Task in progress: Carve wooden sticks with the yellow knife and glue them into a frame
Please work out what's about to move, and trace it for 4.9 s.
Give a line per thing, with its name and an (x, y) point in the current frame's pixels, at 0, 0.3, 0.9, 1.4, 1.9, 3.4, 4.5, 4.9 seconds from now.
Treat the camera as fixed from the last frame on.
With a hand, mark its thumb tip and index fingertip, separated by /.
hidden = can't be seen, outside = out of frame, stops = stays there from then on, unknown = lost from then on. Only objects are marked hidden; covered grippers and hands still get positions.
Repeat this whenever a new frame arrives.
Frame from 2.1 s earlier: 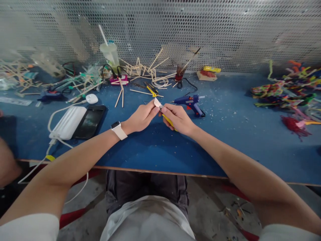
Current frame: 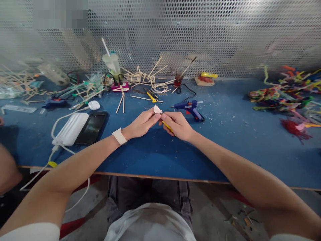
left hand: (163, 113)/(158, 122) (164, 112)/(158, 122) (159, 113)/(156, 115) (163, 114)/(158, 117) (160, 113)/(156, 118) (164, 114)/(159, 122) (164, 113)/(159, 121) (168, 119)/(160, 122)

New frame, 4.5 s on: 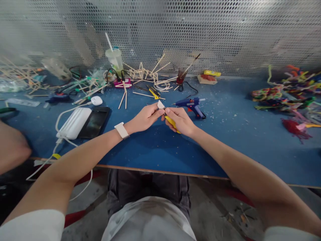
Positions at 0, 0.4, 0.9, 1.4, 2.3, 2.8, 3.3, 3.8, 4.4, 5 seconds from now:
left hand: (167, 109)/(161, 117) (170, 115)/(162, 119) (169, 114)/(162, 122) (169, 112)/(161, 119) (169, 113)/(161, 120) (168, 112)/(161, 120) (167, 108)/(161, 117) (164, 111)/(161, 116) stops

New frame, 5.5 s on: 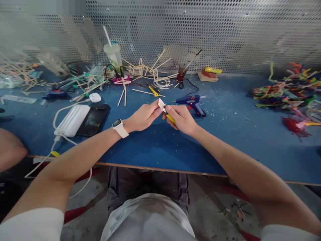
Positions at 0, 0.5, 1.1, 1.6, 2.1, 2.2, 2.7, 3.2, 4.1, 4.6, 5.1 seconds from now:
yellow utility knife: (170, 118) (171, 117) (170, 116) (170, 117) (170, 115) (170, 117) (177, 122) (223, 125) stops
short wooden stick: hidden hidden hidden hidden (158, 96) (156, 94) (154, 97) (153, 94) (168, 100) (175, 103) (169, 108)
left hand: (163, 109)/(161, 112) (166, 106)/(161, 114) (166, 107)/(162, 113) (166, 106)/(162, 113) (159, 97)/(157, 103) (158, 97)/(156, 100) (155, 97)/(154, 100) (152, 95)/(151, 97) (163, 101)/(158, 101) (117, 90)/(121, 85) (123, 89)/(124, 84)
right hand: (165, 104)/(164, 119) (167, 102)/(165, 117) (166, 104)/(165, 119) (166, 102)/(165, 117) (167, 103)/(166, 117) (159, 115)/(170, 122) (169, 122)/(174, 122) (215, 113)/(221, 107) (164, 100)/(167, 101) (166, 103)/(169, 105) (159, 109)/(167, 112)

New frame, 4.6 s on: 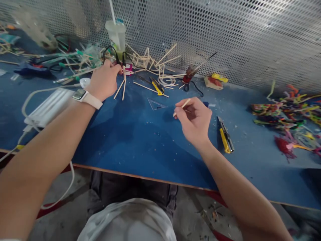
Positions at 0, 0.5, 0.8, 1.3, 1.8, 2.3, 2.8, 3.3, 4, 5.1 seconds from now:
short wooden stick: (182, 107) (176, 112) (178, 121) (174, 134) (173, 135) (173, 135) (170, 130) (178, 108) (172, 110) (168, 109)
glued wooden stick frame: (123, 80) (123, 80) (124, 84) (125, 85) (124, 85) (124, 85) (122, 85) (144, 93) (162, 120) (159, 119)
left hand: (115, 80)/(120, 75) (122, 79)/(124, 74) (124, 78)/(123, 75) (123, 77)/(122, 79) (122, 78)/(124, 69) (122, 77)/(125, 68) (121, 76)/(122, 76) (148, 82)/(142, 83) (171, 111)/(164, 110) (165, 111)/(162, 110)
right hand: (173, 106)/(175, 108) (164, 113)/(171, 117) (164, 118)/(170, 120) (161, 126)/(166, 131) (161, 128)/(162, 133) (161, 129)/(163, 134) (164, 125)/(159, 128) (171, 108)/(173, 100) (170, 105)/(171, 105) (162, 108)/(167, 105)

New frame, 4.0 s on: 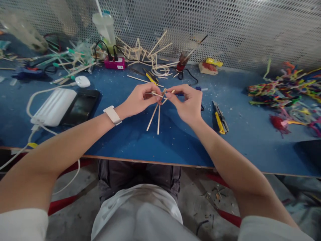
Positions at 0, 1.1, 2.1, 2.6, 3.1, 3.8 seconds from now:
short wooden stick: (167, 97) (164, 98) (163, 95) (161, 97) (160, 97) (160, 94)
left hand: (166, 98)/(160, 98) (161, 100)/(159, 99) (162, 99)/(161, 101) (162, 103)/(158, 101) (160, 103)/(159, 100) (159, 101)/(158, 102)
right hand: (164, 93)/(165, 92) (158, 97)/(162, 94) (159, 98)/(165, 95) (158, 100)/(163, 99) (160, 97)/(159, 98) (174, 84)/(173, 85)

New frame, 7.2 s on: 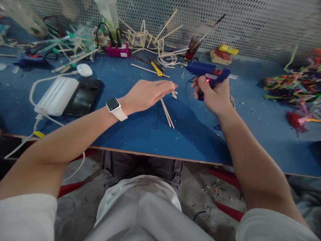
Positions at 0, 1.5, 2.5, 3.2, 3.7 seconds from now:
short wooden stick: (174, 91) hidden (168, 68) stops
left hand: (169, 92)/(174, 90) (158, 70)/(161, 74) (170, 76)/(171, 78) (172, 75)/(172, 84) (173, 74)/(170, 85)
right hand: (199, 74)/(196, 84) (201, 75)/(197, 84) (215, 77)/(197, 91) (210, 81)/(197, 94) (211, 80)/(199, 93)

